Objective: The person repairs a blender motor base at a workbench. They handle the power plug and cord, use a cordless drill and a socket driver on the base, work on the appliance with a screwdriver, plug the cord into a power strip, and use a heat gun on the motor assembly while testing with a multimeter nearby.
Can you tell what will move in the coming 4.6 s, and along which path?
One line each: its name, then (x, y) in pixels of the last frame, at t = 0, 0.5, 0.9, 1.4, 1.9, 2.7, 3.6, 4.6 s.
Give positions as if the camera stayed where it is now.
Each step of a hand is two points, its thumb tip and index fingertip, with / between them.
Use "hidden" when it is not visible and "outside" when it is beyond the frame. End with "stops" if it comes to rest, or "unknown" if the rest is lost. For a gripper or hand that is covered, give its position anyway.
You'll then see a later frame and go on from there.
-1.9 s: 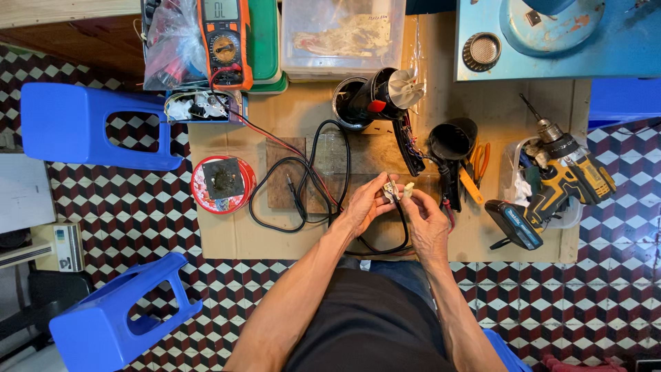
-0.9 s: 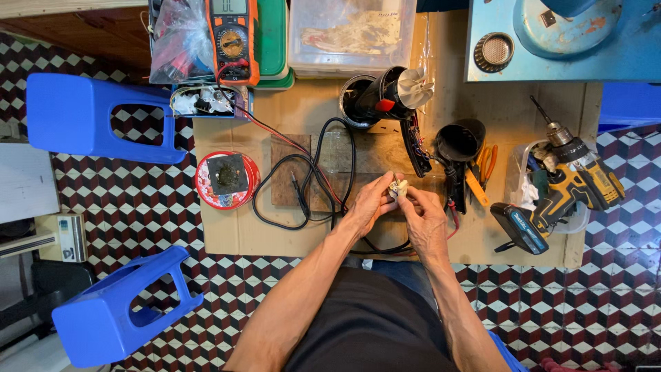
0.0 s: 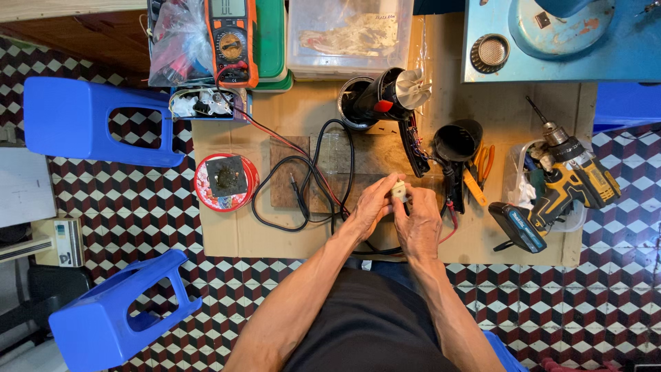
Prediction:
cream power plug with black cord: (399, 191) (398, 186) (390, 189) (387, 184) (385, 182) (390, 183) stops
left hand: (393, 178)/(403, 177) (402, 190)/(405, 177) (389, 188)/(392, 180) (384, 184)/(387, 176) (388, 189)/(388, 168) (389, 201)/(410, 173) (379, 199)/(394, 181) (389, 199)/(386, 183)
right hand: (396, 199)/(407, 189) (400, 199)/(409, 183) (394, 200)/(399, 192) (390, 195)/(395, 192) (389, 196)/(392, 190) (410, 193)/(405, 177) (407, 189)/(400, 177) (429, 184)/(393, 181)

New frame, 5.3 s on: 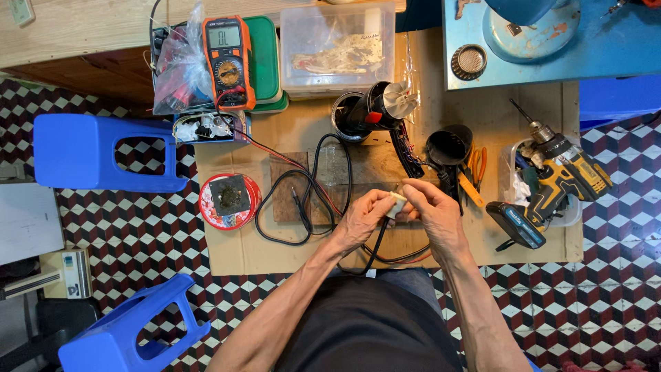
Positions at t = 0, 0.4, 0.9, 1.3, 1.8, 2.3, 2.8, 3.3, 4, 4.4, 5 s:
cream power plug with black cord: (397, 205) (398, 210) (376, 199) (386, 177) (385, 180) (369, 188) (366, 190) (367, 190) (369, 192) (365, 195) (363, 196)
yellow and black cordless drill: (555, 183) (555, 183) (555, 183) (563, 181) (628, 236) (479, 258) (464, 263) (448, 262) (448, 261) (438, 257) (434, 249)
left hand: (389, 197)/(398, 200) (395, 208)/(398, 208) (375, 195)/(374, 199) (383, 176)/(389, 179) (382, 186)/(384, 184) (371, 195)/(369, 190) (364, 198)/(363, 192) (367, 196)/(365, 191) (367, 199)/(369, 195) (363, 201)/(362, 196) (362, 202)/(361, 198)
right hand: (409, 190)/(404, 182) (404, 189)/(398, 188) (558, 224)/(554, 222) (538, 195)/(543, 192) (586, 241)/(607, 230) (461, 276)/(467, 254) (445, 281)/(455, 259) (437, 286)/(445, 264) (448, 293)/(437, 277) (441, 293)/(423, 272) (415, 277)/(419, 260)

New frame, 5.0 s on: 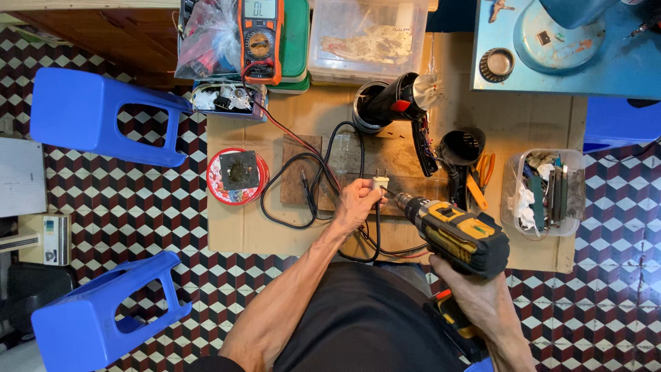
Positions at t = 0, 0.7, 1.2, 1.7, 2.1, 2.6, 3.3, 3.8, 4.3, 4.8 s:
cream power plug with black cord: (380, 184) (380, 186) (383, 196) (398, 201) (397, 204) (399, 204) (398, 203) (381, 183) (354, 208) (371, 234)
yellow and black cordless drill: (456, 238) (453, 233) (443, 236) (456, 228) (458, 225) (460, 226) (457, 226) (600, 266) (635, 175) (655, 151)
left hand: (379, 190)/(377, 186) (380, 192)/(377, 188) (385, 199)/(383, 195) (403, 206)/(399, 204) (401, 209)/(397, 206) (403, 207)/(399, 205) (403, 205)/(400, 203) (380, 182)/(383, 189) (351, 209)/(357, 210) (374, 232)/(373, 238)
right hand: (434, 264)/(438, 248) (432, 258)/(437, 241) (430, 265)/(436, 253) (437, 252)/(442, 248) (440, 247)/(444, 244) (442, 248)/(446, 244) (445, 247)/(450, 238) (574, 254)/(575, 244) (608, 169)/(595, 163) (616, 127)/(597, 133)

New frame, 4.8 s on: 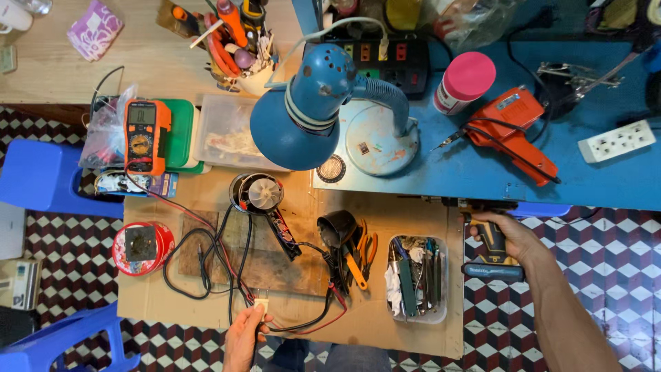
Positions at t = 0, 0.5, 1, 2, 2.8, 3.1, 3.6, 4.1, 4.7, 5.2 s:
cream power plug with black cord: (260, 306) (270, 293) (294, 274) (278, 278) (295, 285) (303, 280) (305, 287) (307, 286) stops
yellow and black cordless drill: (491, 243) (452, 219) (444, 206) stops
left hand: (259, 304)/(265, 308) (270, 298)/(275, 299) (288, 276)/(295, 275) (276, 279)/(283, 277) (293, 289)/(299, 284) (300, 285)/(306, 280) (303, 291)/(307, 287) (305, 288)/(310, 284) stops
right hand: (474, 213)/(464, 215) (448, 178)/(450, 174) (407, 282)/(423, 273) (418, 285)/(424, 281) (386, 282)/(387, 280) (384, 278)/(386, 278) (392, 283)/(393, 268) (396, 299)/(402, 301) stops

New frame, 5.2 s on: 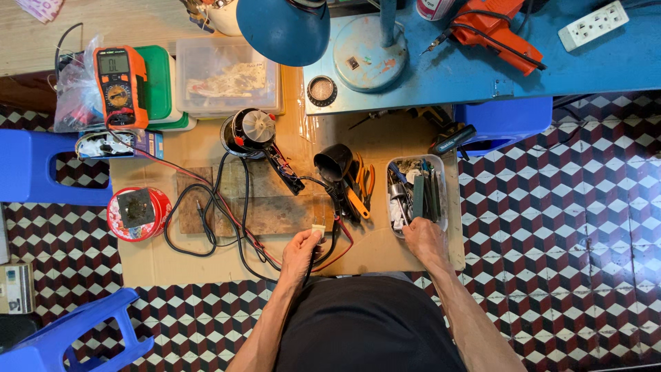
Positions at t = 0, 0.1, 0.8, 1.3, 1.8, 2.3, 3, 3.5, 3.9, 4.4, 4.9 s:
cream power plug with black cord: (318, 231) (318, 232) (319, 233) (319, 233) (321, 234) (326, 233) (303, 221) stops
screwdriver with round metal collar: (398, 190) (398, 190) (398, 190) (397, 191) (398, 191) (405, 188) (341, 220) stops
right hand: (404, 227)/(410, 231) (405, 227)/(411, 232) (407, 228)/(414, 232) (406, 228)/(416, 229) (410, 224)/(404, 229) (425, 223)/(415, 221) (387, 229)/(381, 226) (383, 226)/(378, 220) stops

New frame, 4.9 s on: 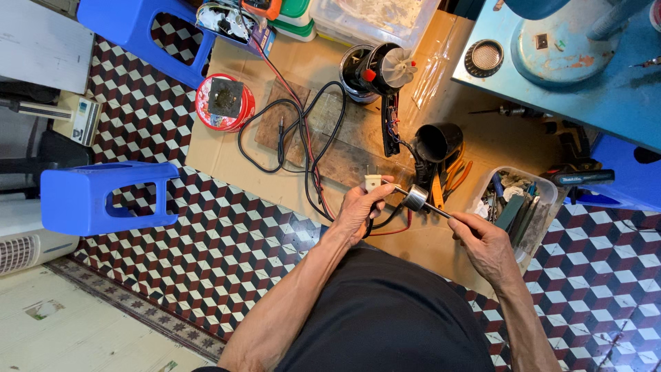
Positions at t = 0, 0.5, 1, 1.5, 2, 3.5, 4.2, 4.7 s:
cream power plug with black cord: (373, 183) (375, 181) (376, 181) (376, 182) (378, 185) (369, 187) (391, 193) (377, 194)
screwdriver with round metal collar: (416, 198) (420, 198) (419, 197) (417, 199) (420, 200) (409, 202) (483, 210) (476, 198)
left hand: (388, 186)/(392, 181) (391, 184)/(395, 178) (391, 185)/(395, 176) (391, 187)/(395, 177) (393, 189)/(396, 179) (384, 184)/(390, 193) (406, 200)/(404, 197) (380, 199)/(383, 198)
right hand: (454, 225)/(450, 220) (454, 226)/(453, 223) (453, 226)/(454, 225) (454, 227)/(456, 226) (457, 226)/(460, 225) (465, 216)/(449, 213) (475, 243)/(466, 253) (480, 235)/(474, 239)

